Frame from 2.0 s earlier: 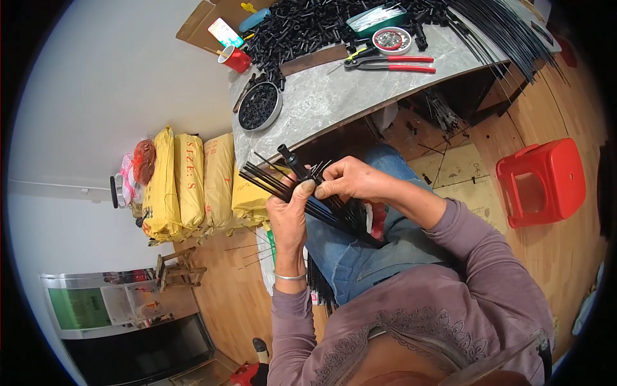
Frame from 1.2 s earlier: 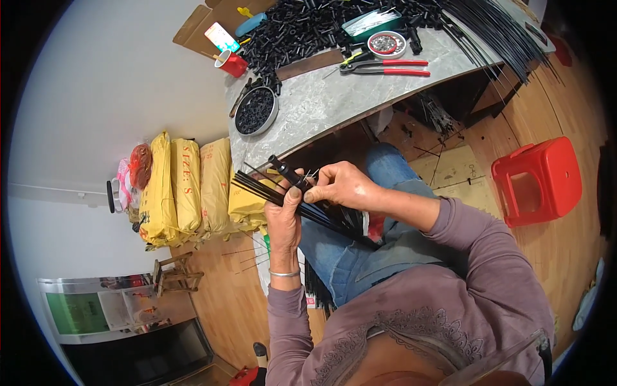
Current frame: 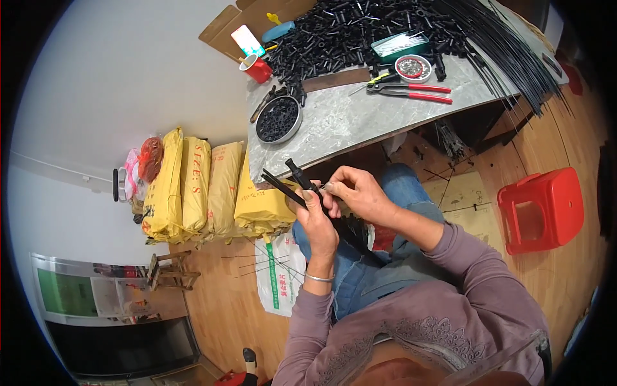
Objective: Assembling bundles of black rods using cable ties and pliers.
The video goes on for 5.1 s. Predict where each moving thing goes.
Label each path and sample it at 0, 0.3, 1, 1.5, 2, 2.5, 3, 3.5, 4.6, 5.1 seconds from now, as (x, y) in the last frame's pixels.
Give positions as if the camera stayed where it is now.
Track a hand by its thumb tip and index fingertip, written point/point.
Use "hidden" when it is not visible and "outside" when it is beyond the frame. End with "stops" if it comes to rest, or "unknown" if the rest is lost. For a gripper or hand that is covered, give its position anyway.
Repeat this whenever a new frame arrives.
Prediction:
bundle of black rods (umbrella ribs): (330, 214) (333, 217) (337, 220) (339, 219) (328, 221) (329, 230) stops
red-handled pliers: (407, 91) (407, 91) (407, 91) (399, 96) (392, 117) (366, 187) (374, 212) (383, 226) (376, 226) (369, 194)
left hand: (302, 191)/(319, 186) (304, 190)/(319, 186) (311, 190)/(326, 184) (319, 193)/(336, 190) (306, 188)/(322, 189) (305, 198)/(323, 194) (305, 201)/(330, 197) (308, 204)/(334, 200) (307, 206)/(339, 204) (304, 198)/(335, 194)
right hand: (330, 186)/(331, 191) (336, 181)/(340, 183) (335, 190)/(337, 199) (408, 112)/(420, 100) (392, 139)/(402, 137) (391, 182)/(383, 175) (390, 220)/(391, 219) (396, 226)/(398, 236) (384, 236)/(401, 247) (399, 193)/(391, 178)

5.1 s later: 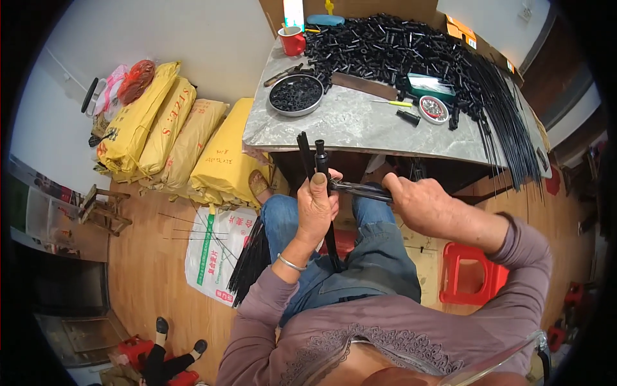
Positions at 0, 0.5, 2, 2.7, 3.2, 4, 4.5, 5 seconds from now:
red-handled pliers: (378, 193) (383, 178) (366, 224) (380, 205) (377, 208) (392, 223) (377, 219) (376, 221)
left hand: (317, 173)/(339, 182) (326, 175)/(333, 181) (302, 179)/(330, 186) (303, 174)/(337, 186) (311, 172)/(337, 181) (340, 180)/(354, 187) (324, 173)/(351, 188) (324, 168)/(355, 194)
right hand: (399, 203)/(398, 188) (405, 187)/(402, 171) (376, 254)/(376, 244) (390, 223)/(387, 190) (392, 226)/(388, 202) (408, 243)/(404, 244) (387, 232)/(375, 231) (376, 233)/(379, 250)

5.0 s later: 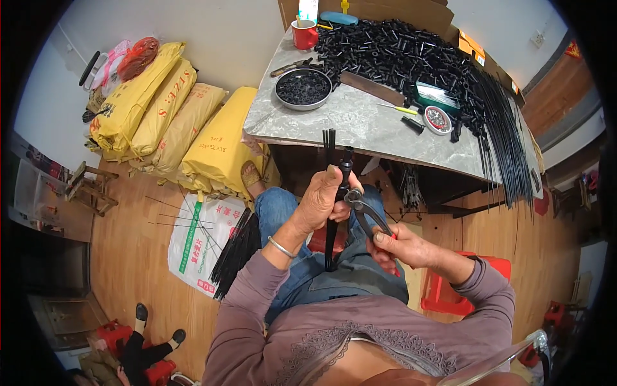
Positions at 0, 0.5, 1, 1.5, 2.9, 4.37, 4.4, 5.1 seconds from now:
bundle of black rods (umbrella ribs): (334, 207) (330, 195) (340, 189) (333, 200) (296, 210) (295, 213) (295, 214) (301, 213)
red-handled pliers: (375, 224) (426, 134) (430, 111) (441, 100) (319, 166) (336, 220) (338, 223) (346, 224)
left hand: (332, 166)/(357, 196) (324, 145)/(344, 167) (339, 143)/(355, 164) (332, 157)/(349, 171) (281, 171)/(304, 168) (268, 172)/(311, 190) (271, 175)/(315, 195) (280, 170)/(320, 196)
right hand: (375, 237)/(375, 254) (427, 139)/(427, 134) (432, 117)/(439, 117) (441, 111)/(449, 114) (302, 171)/(301, 181) (338, 240)/(329, 236) (339, 242)/(329, 240) (338, 233)/(346, 238)

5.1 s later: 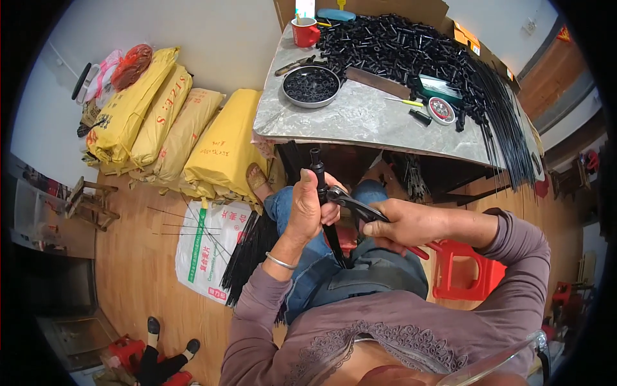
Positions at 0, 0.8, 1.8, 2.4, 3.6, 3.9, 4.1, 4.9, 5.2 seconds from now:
bundle of black rods (umbrella ribs): (326, 212) (337, 206) (338, 189) (367, 201) (359, 215) stops
red-handled pliers: (371, 219) (371, 194) (396, 119) stops
left hand: (302, 170)/(342, 193) (320, 162)/(351, 182) (169, 134)/(205, 149) (385, 182)/(379, 170) (345, 173)/(352, 186) (343, 171)/(352, 183) (344, 170)/(352, 183) (358, 179)/(363, 178) (365, 181)/(364, 179)
right hand: (364, 229)/(370, 233) (374, 209)/(379, 197) (397, 210)/(368, 182) (347, 205)/(355, 200) (350, 199)/(360, 199) (349, 196)/(359, 197) (353, 191)/(355, 195) (371, 173)/(371, 177) (372, 172)/(374, 175)

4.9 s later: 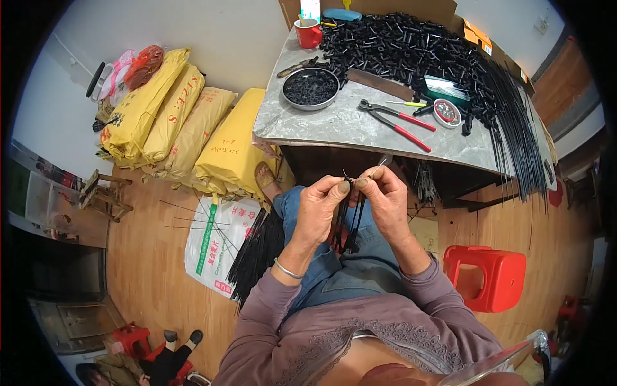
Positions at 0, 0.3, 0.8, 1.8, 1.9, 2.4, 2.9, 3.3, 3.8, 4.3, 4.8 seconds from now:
bundle of black rods (umbrella ribs): (348, 216) (349, 219) (342, 211) (348, 180) (347, 179) (348, 183) (344, 190) stops
small black plastic notched cap: hidden hidden hidden hidden hidden (340, 105) (337, 148) (338, 148) (334, 142) (341, 142) (343, 143)
left hand: (347, 185)/(353, 184) (355, 187)/(355, 184) (343, 173)/(341, 178) (316, 99)/(315, 93) (316, 100)/(316, 93) (336, 103)/(339, 102) (328, 140)/(342, 141) (329, 141)/(337, 139) (331, 131)/(333, 131) (336, 128)/(336, 131) (338, 132)/(341, 134)
right hand: (360, 179)/(362, 183) (362, 178)/(364, 181) (341, 189)/(339, 184) (351, 171)/(350, 168) (352, 167)/(351, 165) (348, 159)/(345, 160) (339, 171)/(336, 172) (338, 173)/(331, 172) (337, 167)/(336, 170) stops

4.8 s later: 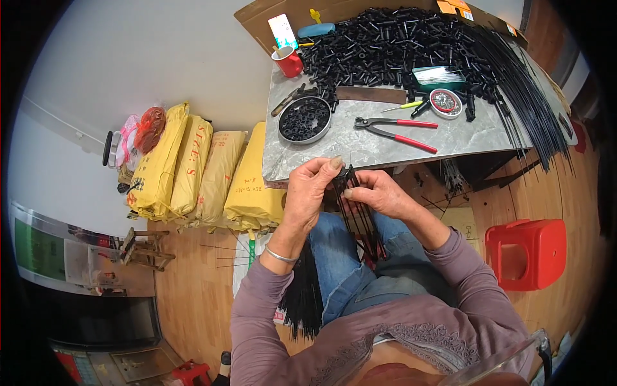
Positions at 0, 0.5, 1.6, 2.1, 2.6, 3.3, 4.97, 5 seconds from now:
bundle of black rods (umbrella ribs): (358, 214) (356, 216) (354, 215) (350, 223) (350, 229) (337, 232) (328, 233) (327, 233)
red-handled pliers: (395, 130) (395, 130) (395, 130) (395, 130) (395, 130) (395, 130) (368, 180) (368, 181)
small black plastic notched cap: (342, 172) (335, 169) (339, 163) (326, 171) (323, 188) (310, 198) hidden hidden
left hand: (334, 164)/(339, 163) (339, 176)/(336, 161) (328, 166)/(335, 164) (336, 170)/(329, 169) (340, 192)/(337, 188) (290, 193)/(323, 203) (300, 184)/(334, 194) (300, 184)/(334, 193)
right hand: (346, 194)/(345, 197) (349, 190)/(348, 196) (343, 187)/(354, 194) (339, 192)/(347, 194) (343, 200)/(346, 209) (337, 198)/(335, 177) (398, 171)/(391, 164) (399, 172)/(391, 166)

